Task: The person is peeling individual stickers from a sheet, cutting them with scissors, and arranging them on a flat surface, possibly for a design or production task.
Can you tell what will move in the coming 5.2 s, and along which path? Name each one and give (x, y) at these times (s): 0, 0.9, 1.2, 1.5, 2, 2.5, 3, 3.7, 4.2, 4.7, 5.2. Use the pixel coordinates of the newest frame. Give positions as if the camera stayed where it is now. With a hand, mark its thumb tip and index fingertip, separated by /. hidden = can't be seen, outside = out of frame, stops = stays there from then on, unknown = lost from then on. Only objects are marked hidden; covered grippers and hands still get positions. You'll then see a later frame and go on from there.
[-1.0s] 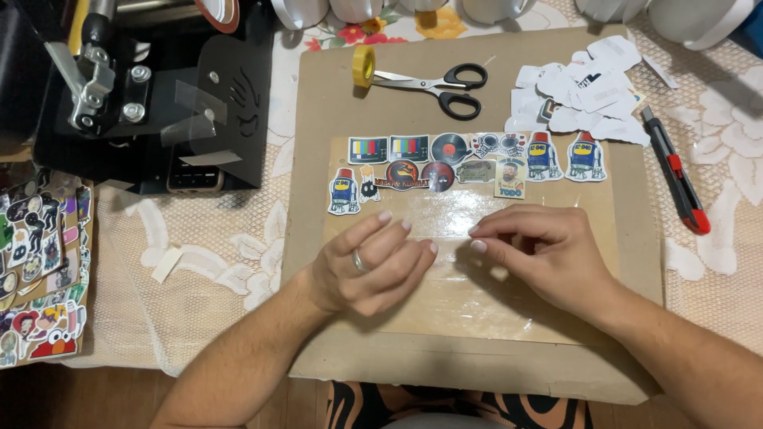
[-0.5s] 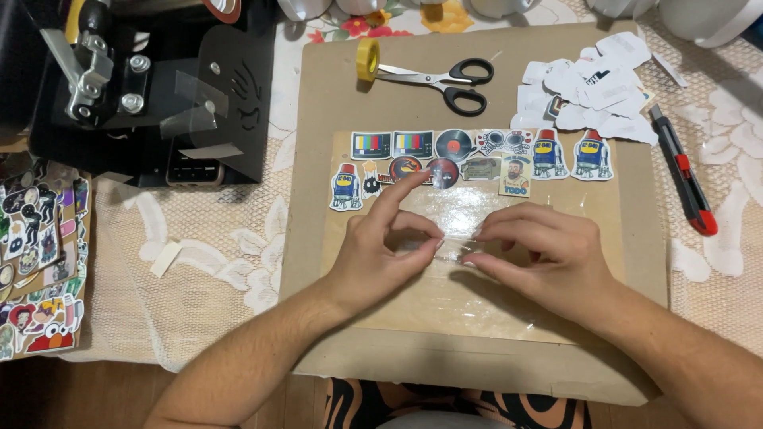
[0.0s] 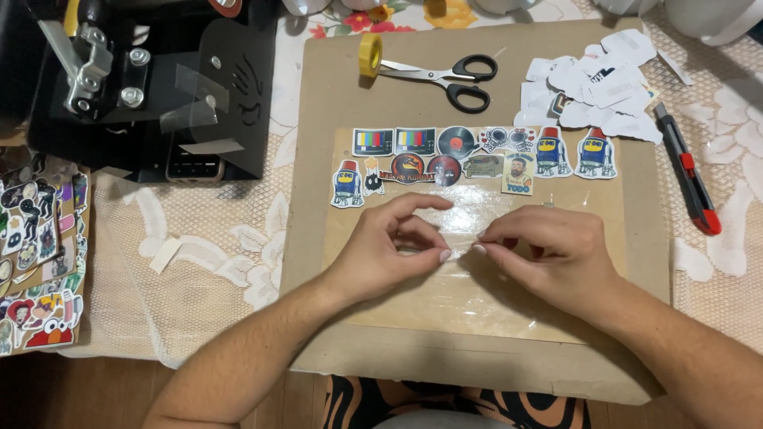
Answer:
black-handled scissors: (442, 77) (442, 77) (442, 77) (442, 77) (442, 77) (442, 77) (432, 81) (396, 22) (453, 111) (446, 172) (467, 168)
yellow tape roll: (370, 55) (370, 55) (370, 55) (370, 55) (370, 55) (370, 55) (370, 55) (353, 14) (395, 91) (377, 142) (384, 158)
strip of clear tape: (463, 249) (464, 242) (465, 243) (471, 242) (462, 245) (448, 212) (418, 185) (327, 111) (309, 93) (336, 103) (351, 100)
left hand: (446, 258)/(452, 206) (444, 251)/(449, 235) (443, 251)/(450, 237) (444, 246)/(455, 232) (458, 252)/(451, 201) (428, 213)/(429, 203) (403, 192)/(403, 183) (361, 175)/(319, 123) (360, 155)/(302, 98) (377, 160)/(332, 103) (393, 174)/(340, 112)
right hand: (484, 242)/(480, 243) (490, 242)/(486, 248) (478, 258)/(482, 248) (488, 249)/(492, 242) (473, 256)/(469, 247) (510, 198)/(498, 184) (474, 95)/(444, 76) (422, 27)/(407, 2) (508, 123)/(476, 88) (483, 170)/(465, 150) (513, 169)/(477, 153)

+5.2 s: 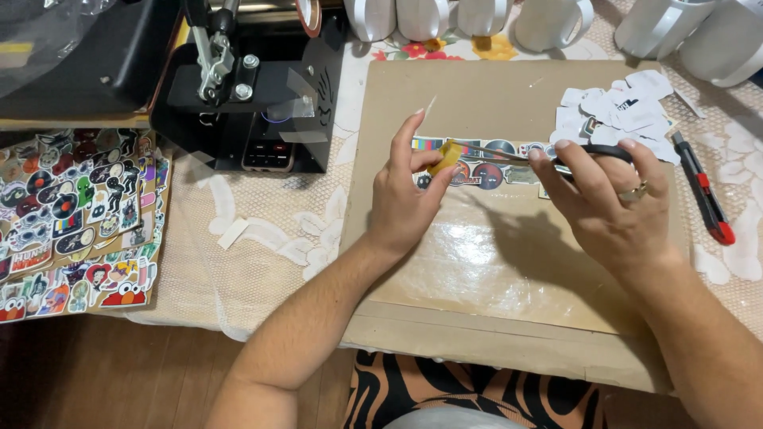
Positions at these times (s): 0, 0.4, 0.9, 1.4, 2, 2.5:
black-handled scissors: (533, 161) (622, 113) (717, 95) (622, 172) (513, 233) (518, 230)
yellow tape roll: (446, 158) (434, 147) (427, 108) (421, 73) stops
strip of clear tape: (428, 106) (423, 97) hidden hidden (497, 183) (501, 182)
left hand: (455, 171)/(418, 115) (445, 165)/(411, 114) (420, 112)/(438, 61) (479, 136)/(476, 123) (484, 195)/(486, 178) (487, 194)/(487, 179)
right hand: (561, 172)/(533, 155) (667, 122)/(626, 106) (676, 110)/(716, 86) (550, 210)/(574, 188) (484, 286)/(502, 268) (485, 279)/(509, 266)

